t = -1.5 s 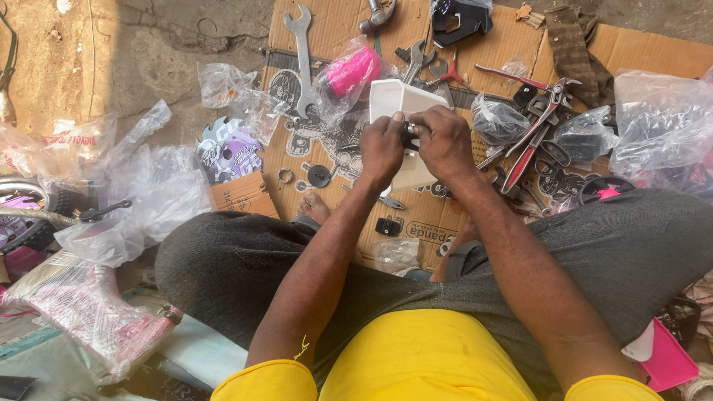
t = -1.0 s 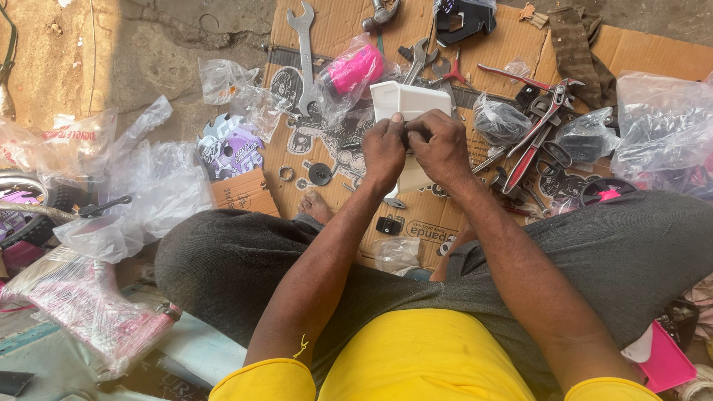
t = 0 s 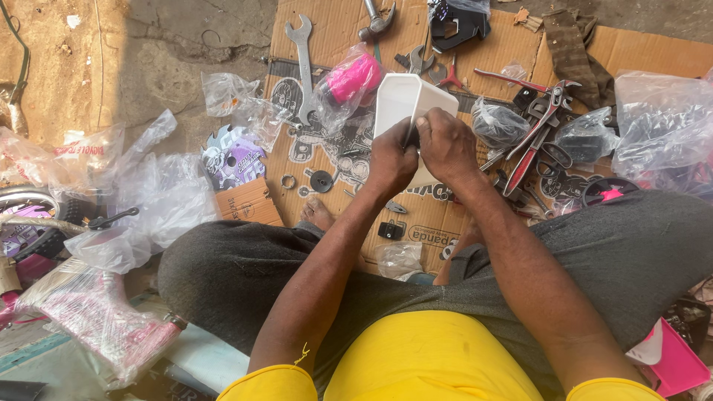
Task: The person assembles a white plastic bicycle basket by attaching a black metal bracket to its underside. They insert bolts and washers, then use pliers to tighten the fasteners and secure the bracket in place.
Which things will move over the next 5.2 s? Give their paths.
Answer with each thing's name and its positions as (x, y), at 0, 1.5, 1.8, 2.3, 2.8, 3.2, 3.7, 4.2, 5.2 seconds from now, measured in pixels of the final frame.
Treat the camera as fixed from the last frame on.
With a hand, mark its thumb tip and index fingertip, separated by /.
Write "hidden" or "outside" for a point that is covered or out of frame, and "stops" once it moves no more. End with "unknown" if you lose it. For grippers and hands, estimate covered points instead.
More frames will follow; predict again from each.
white plastic bicycle basket: (413, 123) (405, 138) (387, 143) (390, 139) (395, 155) (393, 154) (385, 144) (393, 140) (407, 136)
black metal bracket: (413, 135) (410, 150) (409, 156) (412, 157) (390, 158) (391, 161) (399, 142) (411, 142) (416, 139)
left hand: (410, 141)/(419, 121) (404, 153)/(409, 134) (405, 152)/(408, 141) (395, 134)/(401, 139) (385, 139)/(387, 158) (381, 142)/(384, 160) (397, 150)/(394, 145) (397, 148)/(401, 136) (410, 145)/(415, 135)
right hand: (418, 120)/(427, 126) (414, 140)/(411, 139) (404, 147)/(407, 146) (409, 137)/(404, 142) (400, 158)/(404, 156) (391, 165)/(396, 169) (397, 153)/(401, 149) (446, 119)/(437, 110) (418, 138)/(419, 136)

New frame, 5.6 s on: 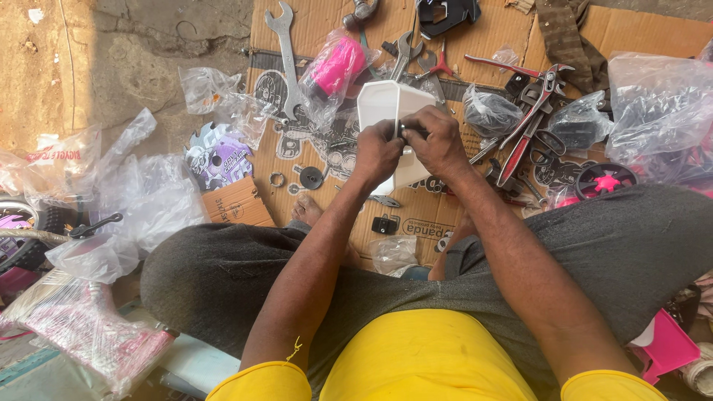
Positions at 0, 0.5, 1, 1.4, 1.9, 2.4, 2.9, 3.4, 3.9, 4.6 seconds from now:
right hand: (407, 131)/(406, 125) (406, 132)/(403, 124) (410, 132)/(409, 128) (409, 133)/(407, 130) (408, 134)/(407, 130) (407, 133)/(406, 129) (407, 131)/(405, 126) (404, 124)/(406, 118) (423, 132)/(417, 115) (402, 130)/(411, 134)

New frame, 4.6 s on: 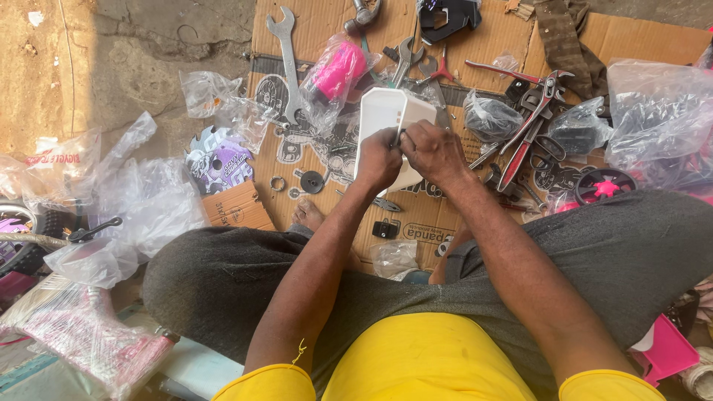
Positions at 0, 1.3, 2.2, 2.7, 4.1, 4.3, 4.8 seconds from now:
white plastic bicycle basket: (394, 137) (396, 137) (341, 137) (344, 142) (351, 149) (345, 147) (440, 148)
black metal bracket: (401, 141) (401, 139) (379, 139) (389, 148) hidden hidden hidden
small metal nut: hidden hidden hidden (428, 114) (457, 118) (450, 120) (522, 73)
left hand: (396, 144)/(402, 140) (393, 143)/(400, 136) (362, 136)/(360, 137) (380, 150)/(366, 144) (395, 157)/(394, 145) (386, 142)/(378, 138) (413, 123)/(414, 120)
right hand: (404, 135)/(412, 138) (405, 140)/(410, 136) (445, 115)/(449, 101) (438, 110)/(434, 107) (452, 123)/(451, 112) (452, 125)/(451, 116) (520, 80)/(519, 78)

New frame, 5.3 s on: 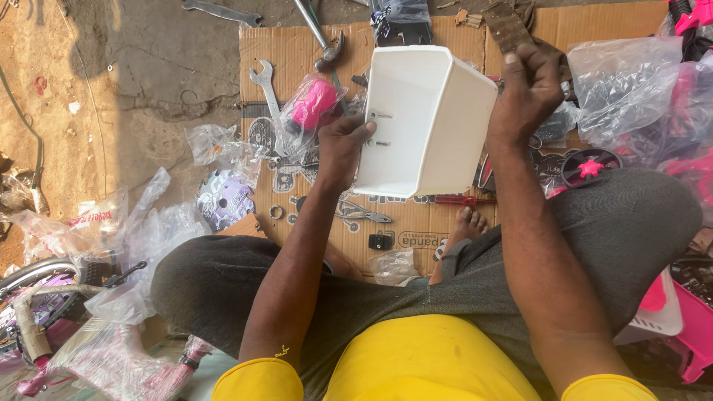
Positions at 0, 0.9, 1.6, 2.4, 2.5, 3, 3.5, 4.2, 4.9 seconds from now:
white plastic bicycle basket: (423, 123) (423, 153) (421, 152) (410, 172) (409, 171) (411, 173) (410, 172) (420, 175) (421, 177)
left hand: (372, 124)/(375, 120) (384, 136)/(380, 119) (384, 135)/(382, 130) (389, 148)/(388, 148) (390, 147)/(385, 148) (392, 156)/(388, 143) (385, 151)/(391, 143) (394, 158)/(392, 152) (384, 169)/(393, 148)
right hand: (511, 54)/(514, 52) (401, 137)/(399, 133) (394, 133)/(394, 116) (400, 143)/(398, 132) (397, 145)/(397, 134) (401, 149)/(397, 135) (401, 147)/(396, 133) (420, 184)/(423, 174) (409, 182)/(410, 176)

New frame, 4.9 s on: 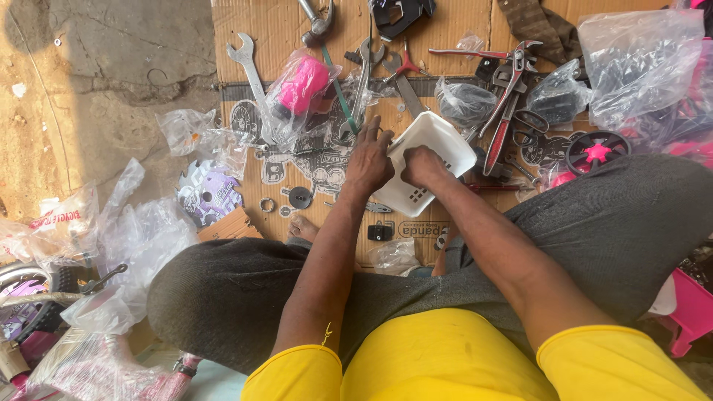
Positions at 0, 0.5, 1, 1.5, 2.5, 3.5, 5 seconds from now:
white plastic bicycle basket: (421, 163) (425, 155) (427, 133) (423, 120) (408, 115) (408, 135) (412, 122)
black metal bracket: hidden hidden (402, 136) (408, 126) (395, 151) (410, 161) (412, 160)
left hand: (383, 155)/(391, 133) (401, 164)/(386, 159) (414, 153)/(399, 126) (419, 136)/(406, 127) (383, 124)/(378, 112) (386, 134)/(387, 125) (389, 129)/(382, 127)
right hand: (408, 169)/(409, 161) (396, 133)/(395, 138) (409, 119)/(404, 123) (417, 113)/(406, 114) (398, 130)/(391, 111) (399, 123)/(395, 129) (403, 142)/(399, 132)

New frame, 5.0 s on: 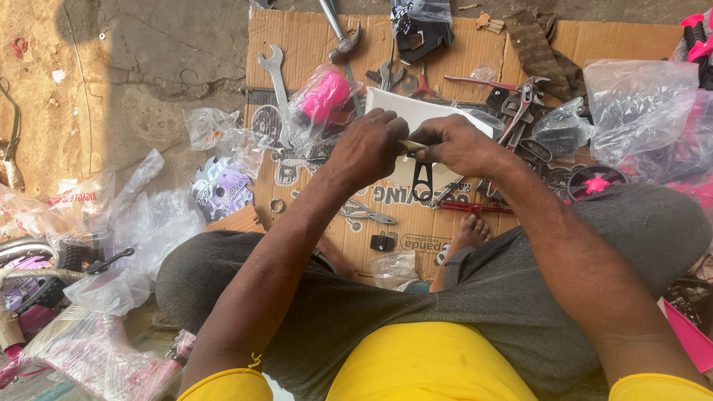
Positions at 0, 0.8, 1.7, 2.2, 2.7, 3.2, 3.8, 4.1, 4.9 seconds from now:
white plastic bicycle basket: (426, 139) (416, 139) (413, 118) (391, 97) (397, 99) (395, 90) (392, 99) (390, 103) (378, 88)
black metal bracket: (422, 174) (426, 171) (424, 166) (416, 122) (411, 112) (409, 110) (408, 116) stops
left hand: (403, 144)/(397, 141) (400, 160)/(403, 144) (389, 147)/(393, 149) (389, 127)/(381, 126) (390, 133)/(383, 123) (391, 129)/(382, 124) (389, 134)/(380, 131) (387, 137)/(377, 134) (392, 130)/(387, 133)
right hand: (415, 156)/(412, 147) (418, 147)/(410, 145) (411, 140)/(411, 138) (428, 109)/(447, 103) (418, 122)/(416, 131) (411, 123)/(411, 130) (416, 136)/(417, 140) (410, 138)/(406, 141) (402, 122)/(398, 124)

